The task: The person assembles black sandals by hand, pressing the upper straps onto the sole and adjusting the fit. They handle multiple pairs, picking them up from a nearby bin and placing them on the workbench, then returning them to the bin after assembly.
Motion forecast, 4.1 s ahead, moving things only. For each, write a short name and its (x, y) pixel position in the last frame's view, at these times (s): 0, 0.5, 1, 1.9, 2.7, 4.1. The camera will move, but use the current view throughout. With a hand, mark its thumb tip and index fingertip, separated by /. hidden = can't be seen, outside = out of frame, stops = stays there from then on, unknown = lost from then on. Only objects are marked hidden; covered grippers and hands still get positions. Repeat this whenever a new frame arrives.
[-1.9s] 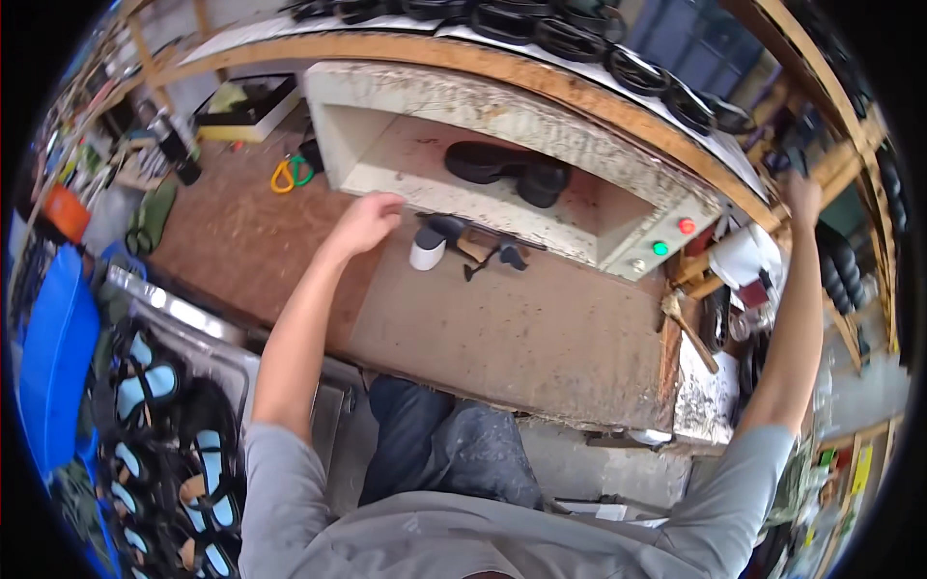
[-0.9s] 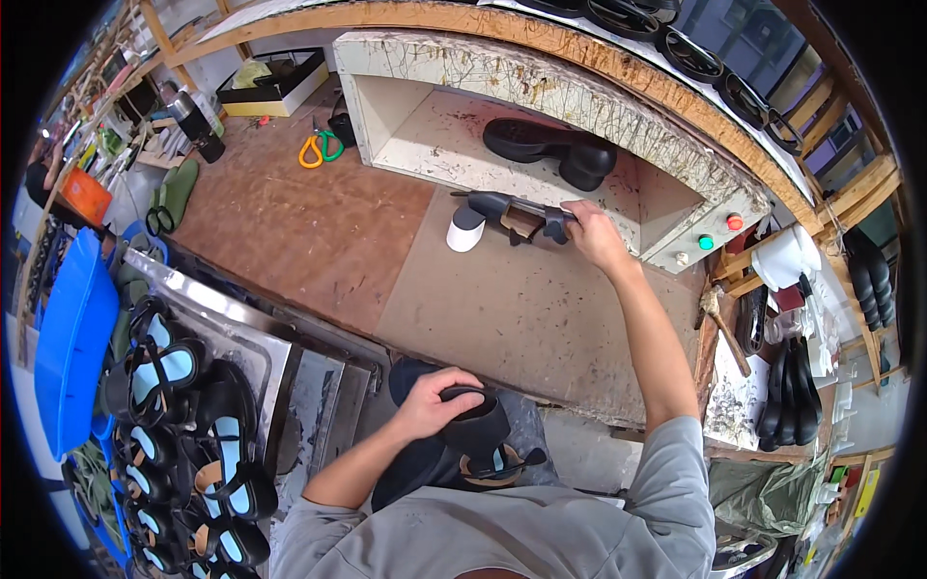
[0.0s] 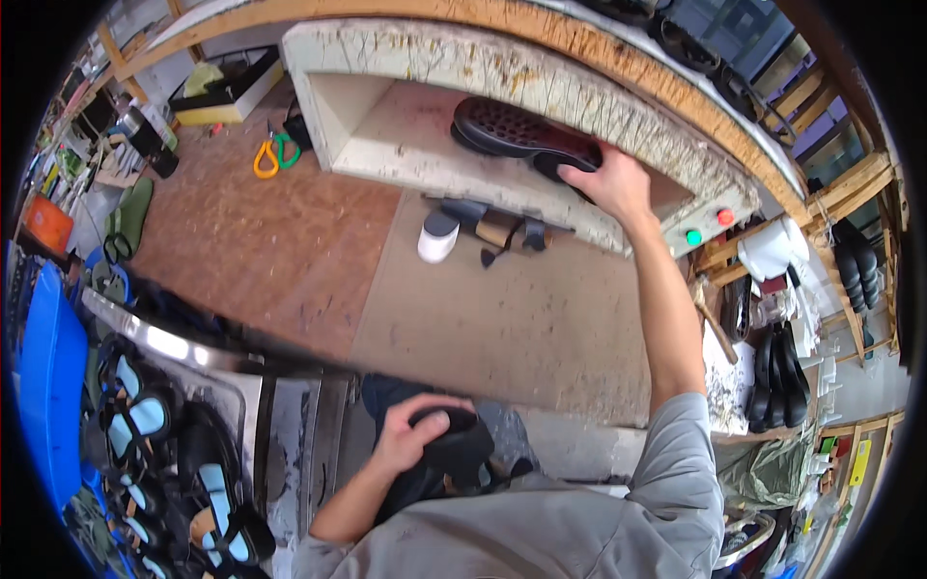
black sandal upper with blue insole: (463, 449) (456, 488) (578, 414) (500, 471) (510, 485) (489, 504)
black platform sole: (524, 136) (488, 394) (471, 342) (459, 407) (478, 428) (488, 453)
left hand: (444, 419)/(455, 401) (412, 441)/(425, 408) (415, 331)/(384, 314) (472, 450)/(458, 389) (478, 449)/(471, 404) (493, 463)/(498, 433)
right hand: (569, 175)/(596, 137) (498, 457)/(513, 416) (602, 447)/(566, 429) (510, 476)/(502, 465) (514, 484)/(507, 475) (499, 495)/(492, 492)

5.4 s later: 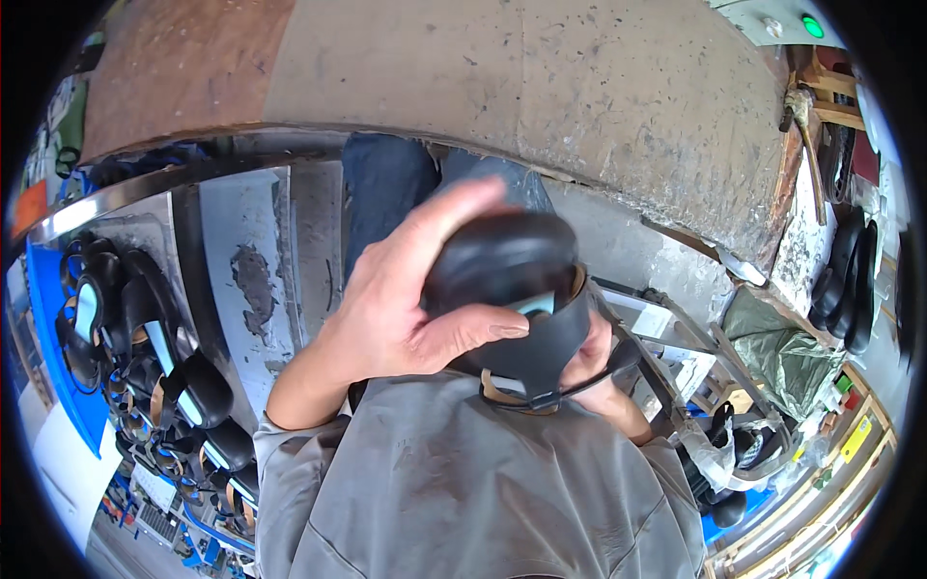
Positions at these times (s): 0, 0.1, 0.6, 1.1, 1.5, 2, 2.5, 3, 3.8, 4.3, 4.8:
black sandal upper with blue insole: (529, 333) (521, 353) (584, 334) (508, 364) (511, 372) (515, 376) (517, 371) (530, 369) (511, 473) (476, 459) (455, 502)
black platform sole: (504, 253) (501, 288) (632, 245) (431, 321) (434, 334) (450, 345) (452, 346) (471, 338) (503, 370) (471, 350) (469, 402)
left hand: (517, 318)/(490, 191) (506, 355)/(496, 242) (279, 408)/(341, 313) (343, 284)/(443, 232) (355, 340)/(440, 242) (391, 372)/(457, 257) (440, 395)/(447, 255) (521, 394)/(452, 269) (492, 461)/(480, 248) (478, 447)/(447, 255) (433, 487)/(445, 435)
right hand: (536, 329)/(532, 302) (533, 340)/(526, 315) (754, 322)/(754, 275) (479, 400)/(510, 299) (477, 398)/(528, 328) (486, 403)/(532, 332) (487, 406)/(535, 328) (494, 397)/(551, 326) (533, 442)/(572, 303) (491, 437)/(513, 271) (509, 471)/(433, 327)

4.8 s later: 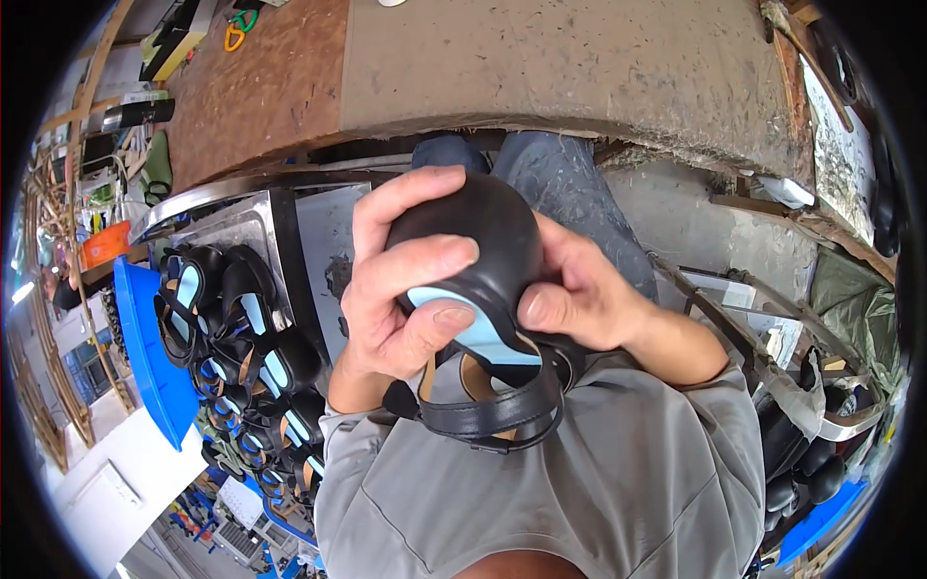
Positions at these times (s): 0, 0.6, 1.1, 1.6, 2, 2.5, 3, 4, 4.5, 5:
black sandal upper with blue insole: (485, 355) (598, 318) (580, 337) (567, 354) (558, 356) (589, 365) (579, 369) (436, 323) (434, 315) (441, 309)
black platform sole: (485, 239) (562, 218) (555, 245) (550, 253) (543, 256) (563, 254) (551, 257) (506, 242) (501, 235) (515, 217)
left hand: (460, 324)/(459, 246) (491, 305)/(521, 206) (554, 375)/(564, 283) (551, 381)/(557, 299) (533, 367)/(529, 315) (543, 370)/(532, 324) (538, 350)/(529, 333) (451, 312)/(488, 276) (449, 300)/(483, 268) (451, 335)/(487, 296)
right hand: (529, 307)/(467, 215) (627, 218)/(583, 87) (645, 240)/(556, 99) (587, 301)/(542, 126) (573, 304)/(540, 133) (602, 353)/(522, 154) (558, 328)/(514, 179) (501, 343)/(495, 334) (485, 349)/(496, 310) (504, 391)/(497, 298)

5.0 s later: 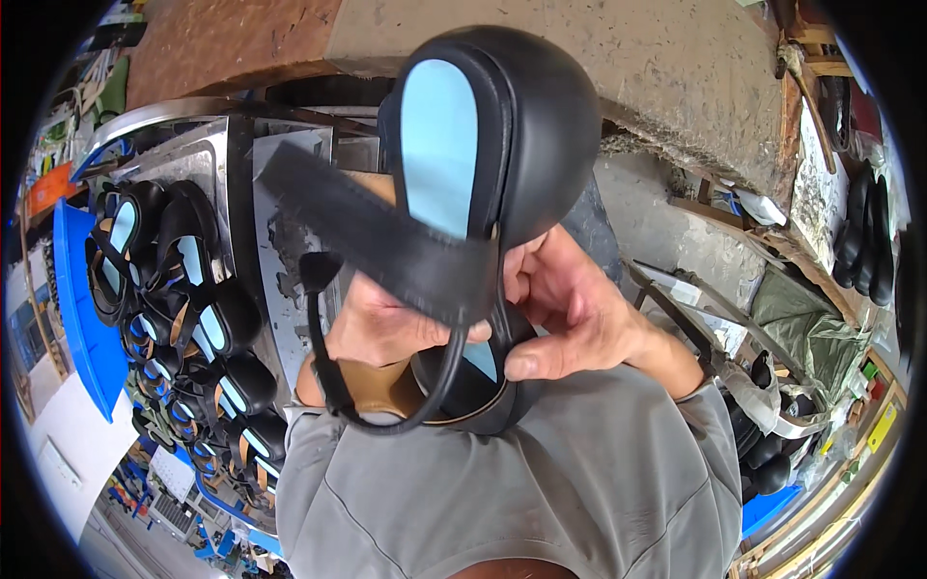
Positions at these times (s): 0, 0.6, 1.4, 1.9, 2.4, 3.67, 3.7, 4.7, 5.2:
black sandal upper with blue insole: (435, 261) (500, 218) (559, 299) (394, 172) (415, 344) (444, 395) (454, 394) (544, 365) (525, 380)
black platform sole: (539, 166) (582, 135) (489, 182) (414, 105) (454, 282) (466, 275) (469, 274) (464, 315) (449, 296)
left hand: (448, 291)/(486, 251) (534, 274)/(526, 227) (509, 264)/(555, 166) (279, 194)/(260, 141) (431, 378)/(277, 167) (423, 327)/(327, 198) (431, 325)/(336, 195) (376, 258)/(531, 163) (443, 308)/(549, 209)
right hand: (507, 361)/(502, 254) (590, 193)/(500, 77) (547, 279)/(511, 164) (562, 172)/(583, 83) (492, 337)/(472, 319) (512, 319)/(455, 285) (508, 304)/(459, 284) (533, 282)/(486, 196) (506, 308)/(467, 234)

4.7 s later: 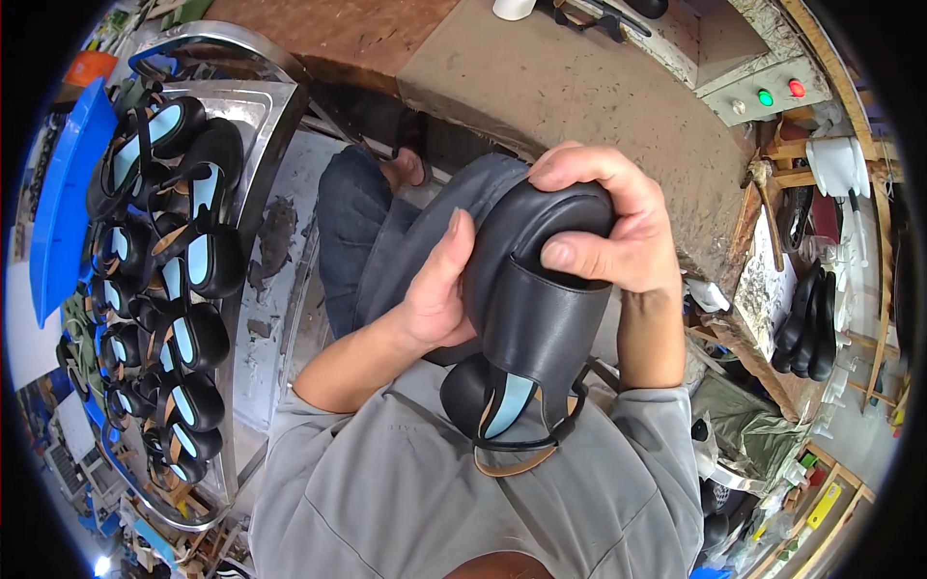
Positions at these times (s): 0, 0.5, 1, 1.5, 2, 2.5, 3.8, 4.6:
black sandal upper with blue insole: (539, 326) (522, 338) (526, 327) (522, 325) (518, 309) (395, 221) (396, 245) (438, 222)
black platform sole: (485, 275) (478, 260) (473, 286) (469, 300) (460, 271) (465, 206) (377, 286) (425, 313)
left hand: (443, 207)/(546, 195) (489, 246)/(549, 233) (439, 258)/(528, 230) (465, 320)/(523, 290) (489, 364)/(520, 322) (378, 222)/(465, 225) (240, 301)/(247, 107) (403, 397)/(350, 292)
right hand: (546, 252)/(538, 182) (521, 272)/(519, 202) (531, 296)/(511, 200) (517, 252)/(505, 166) (514, 234)/(517, 134) (482, 300)/(456, 208) (553, 305)/(569, 210) (555, 167)/(499, 146)

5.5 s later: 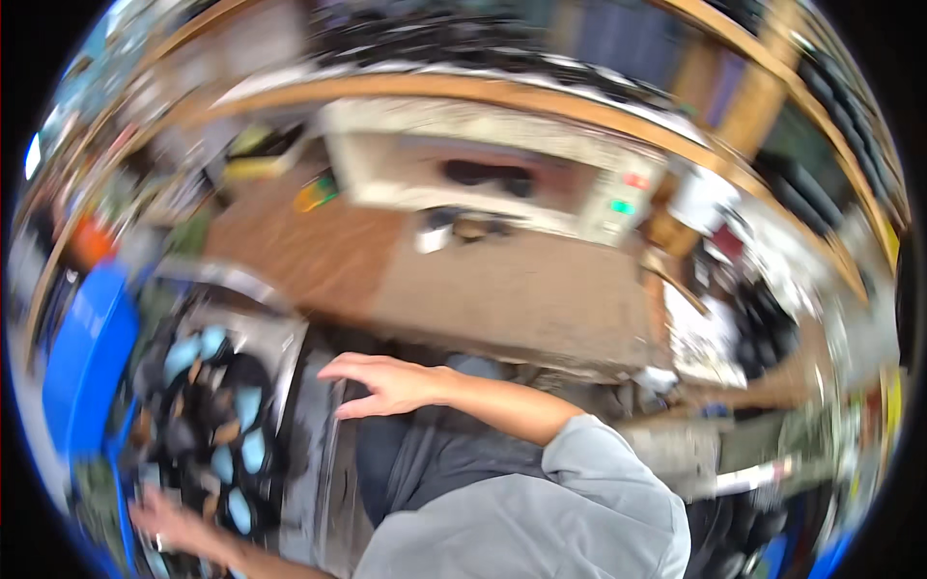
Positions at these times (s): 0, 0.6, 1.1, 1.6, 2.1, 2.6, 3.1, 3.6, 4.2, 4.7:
black sandal upper with blue insole: (466, 224) (466, 224) (466, 224) (414, 194) (468, 385) (466, 393) (462, 403) (465, 410) (480, 400) (478, 402)
black sandal upper with blue insole: hidden (674, 100) (694, 106) (544, 178) (486, 226) stops
black platform sole: (488, 177) (488, 177) (488, 177) (488, 177) (488, 177) (501, 180) (469, 277) (495, 302) stops
black platform sole: hidden (788, 324) (788, 324) (788, 324) (788, 324) (788, 324) (788, 324) (788, 324) (792, 318) (812, 317)
left hand: (160, 476)/(149, 469) (368, 297)/(361, 283) (432, 223)/(438, 205) (375, 194)/(373, 183) (474, 346)/(475, 337) (463, 354)/(466, 349) (450, 361)/(452, 354) (441, 360)/(443, 352) (450, 364)/(452, 361) (451, 358)/(456, 365)
right hand: (353, 413)/(332, 371) (668, 103)/(672, 99) (732, 170)/(739, 150) (591, 219)/(583, 204) (538, 232)/(528, 214) (522, 198)/(529, 169) (504, 300)/(514, 264) (705, 301)/(709, 301) (788, 333)/(789, 333) (812, 317)/(813, 320)

